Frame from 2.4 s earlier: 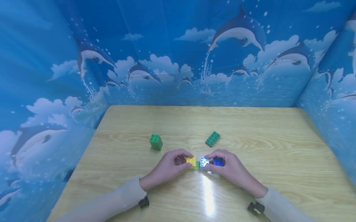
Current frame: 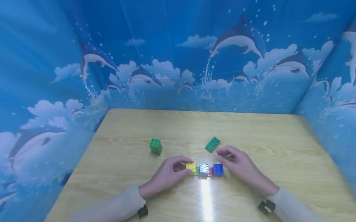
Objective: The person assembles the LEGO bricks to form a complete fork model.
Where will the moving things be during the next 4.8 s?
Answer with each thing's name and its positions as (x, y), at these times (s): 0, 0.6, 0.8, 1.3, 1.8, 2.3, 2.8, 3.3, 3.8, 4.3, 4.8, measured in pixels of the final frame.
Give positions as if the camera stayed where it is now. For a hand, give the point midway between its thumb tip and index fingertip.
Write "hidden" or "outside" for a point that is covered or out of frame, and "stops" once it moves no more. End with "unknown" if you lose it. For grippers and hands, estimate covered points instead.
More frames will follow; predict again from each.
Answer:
LEGO fork head with yellow, light blue and dark blue prongs: (205, 170) (205, 170) (205, 170) (205, 169) (205, 169) (205, 169) (205, 169) (205, 169) (205, 169) (205, 168) (205, 161)
flat dark green LEGO plate: (212, 145) (212, 145) (212, 145) (213, 145) (210, 149) (206, 153) (203, 156) stops
left hand: (193, 168) (192, 167) (192, 167) (192, 167) (192, 167) (192, 167) (192, 167) (191, 167) (189, 170) (189, 168) (189, 160)
right hand: (218, 155) (220, 140) (218, 140) (215, 142) (214, 149) (210, 155) (208, 157) (216, 155) (218, 170) (218, 169) (218, 161)

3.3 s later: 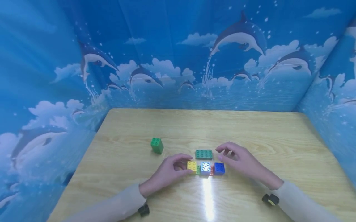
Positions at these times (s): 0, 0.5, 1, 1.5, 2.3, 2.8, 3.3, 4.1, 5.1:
LEGO fork head with yellow, light blue and dark blue prongs: (206, 168) (206, 168) (206, 167) (206, 159) (205, 151) stops
left hand: (192, 166) (190, 169) (190, 167) (190, 158) (191, 150) (197, 148) (202, 148) (202, 150) (193, 149)
right hand: (217, 154) (220, 169) (219, 168) (220, 159) (219, 151) (212, 148) (207, 148) stops

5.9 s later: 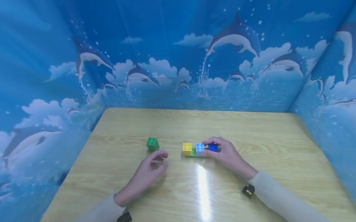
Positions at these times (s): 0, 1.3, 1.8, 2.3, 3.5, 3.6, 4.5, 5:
tall green LEGO brick stack: (153, 146) (153, 145) (157, 147) (164, 151) (197, 167) (199, 168) (202, 169) (202, 170)
left hand: (166, 158) (150, 144) (155, 148) (162, 152) (195, 168) (196, 168) (200, 170) (188, 166)

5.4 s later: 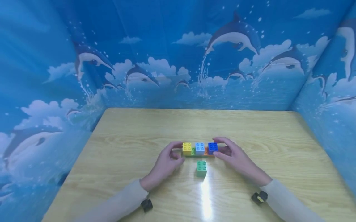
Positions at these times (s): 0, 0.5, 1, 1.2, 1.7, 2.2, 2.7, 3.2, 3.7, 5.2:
LEGO fork head with yellow, light blue and dark blue prongs: (200, 149) (200, 148) (201, 147) (201, 145) (203, 147) (203, 154) (203, 155) (204, 158) (204, 160) (202, 147)
flat dark green LEGO plate: (199, 156) (199, 156) (200, 157) (201, 155) (203, 158) (202, 164) (202, 166) (203, 168) (203, 169) (202, 158)
left hand: (183, 152) (186, 149) (186, 145) (186, 142) (186, 144) (186, 151) (185, 154) (186, 158) (185, 163) (187, 146)
right hand: (213, 145) (212, 148) (213, 145) (215, 143) (218, 144) (220, 151) (220, 153) (221, 157) (221, 159) (218, 147)

